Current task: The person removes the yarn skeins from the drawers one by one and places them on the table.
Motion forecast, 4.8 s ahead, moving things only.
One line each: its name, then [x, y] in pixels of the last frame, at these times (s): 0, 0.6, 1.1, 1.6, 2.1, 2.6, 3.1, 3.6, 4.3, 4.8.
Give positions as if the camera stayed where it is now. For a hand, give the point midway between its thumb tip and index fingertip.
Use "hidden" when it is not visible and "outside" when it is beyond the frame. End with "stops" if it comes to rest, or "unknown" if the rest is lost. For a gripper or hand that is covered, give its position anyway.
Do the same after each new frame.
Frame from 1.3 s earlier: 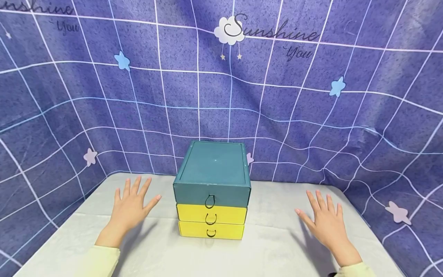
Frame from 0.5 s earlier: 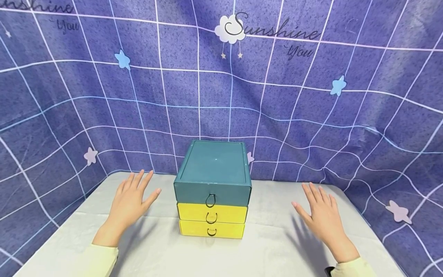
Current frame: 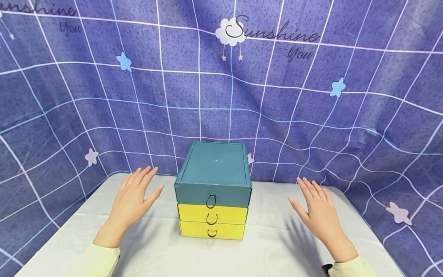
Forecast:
teal plastic drawer: [213, 195] [213, 195] [213, 195] [213, 195] [213, 195] [213, 195] [213, 195] [213, 194] [211, 205] [209, 219]
small red yarn skein: hidden hidden hidden hidden hidden hidden hidden hidden [227, 192] [226, 205]
larger red yarn skein: hidden hidden hidden hidden hidden hidden hidden hidden [200, 190] [199, 202]
left hand: [155, 178] [162, 172] [173, 167] [177, 164] [180, 168] unknown
right hand: [289, 190] [281, 184] [271, 184] [257, 190] [241, 200] [219, 206] [203, 207] [206, 204] [204, 218] [201, 234]

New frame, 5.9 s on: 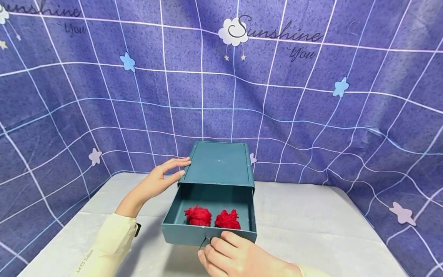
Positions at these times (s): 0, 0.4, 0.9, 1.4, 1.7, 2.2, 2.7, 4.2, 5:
small red yarn skein: [227, 221] [227, 221] [227, 221] [227, 221] [227, 221] [228, 220] [229, 220] [268, 177] [277, 184]
right hand: [198, 265] [200, 260] [213, 217] [219, 215] [220, 224] [222, 225] [221, 223] [261, 179] [270, 185]

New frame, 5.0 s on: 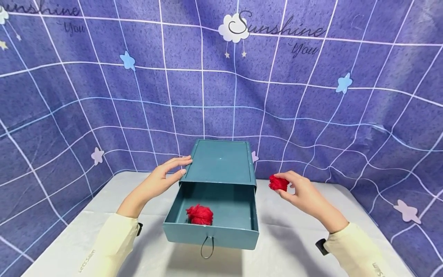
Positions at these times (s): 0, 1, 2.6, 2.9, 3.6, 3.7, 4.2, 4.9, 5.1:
small red yarn skein: [279, 183] [264, 196] [259, 208] stops
right hand: [272, 184] [256, 197] [255, 195] [256, 181] [247, 168] [241, 168] [209, 195] [192, 218] [196, 220]

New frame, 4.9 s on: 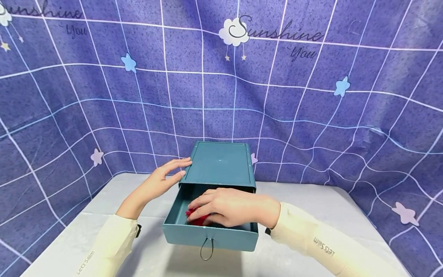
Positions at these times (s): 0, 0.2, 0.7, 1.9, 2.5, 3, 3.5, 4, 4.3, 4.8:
larger red yarn skein: [199, 217] [202, 215] [207, 216] [210, 206] [223, 197] [244, 182] [266, 175] [274, 185] [275, 195] [275, 204]
right hand: [192, 219] [195, 221] [200, 222] [203, 213] [216, 202] [239, 188] [260, 180] [267, 190] [268, 199] [268, 206]

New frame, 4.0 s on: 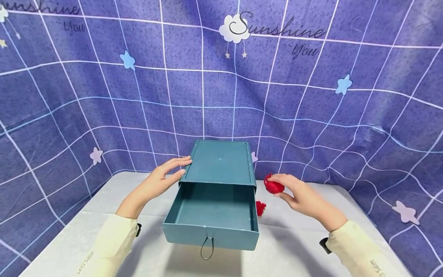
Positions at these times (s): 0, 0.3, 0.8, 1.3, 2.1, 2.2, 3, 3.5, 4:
larger red yarn skein: [275, 184] [276, 194] [276, 203] [272, 207] stops
right hand: [268, 189] [269, 198] [269, 205] [267, 208] [262, 213] [262, 213] [263, 207] [266, 192] [265, 182]

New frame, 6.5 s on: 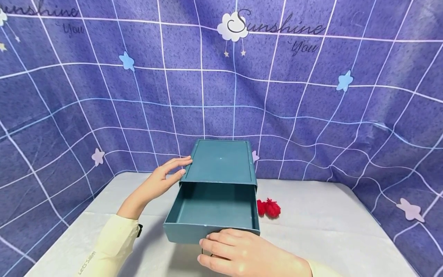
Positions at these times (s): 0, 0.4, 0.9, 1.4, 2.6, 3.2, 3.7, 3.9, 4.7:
teal plastic drawer: [211, 235] [213, 223] [216, 207] [218, 193] stops
yellow plastic drawer: hidden hidden hidden [218, 212] [218, 212] [218, 212] [218, 212] [217, 215] [215, 232]
right hand: [201, 274] [205, 250] [210, 226] [213, 208] [213, 220] [212, 221] [218, 222] [218, 225] [214, 245]

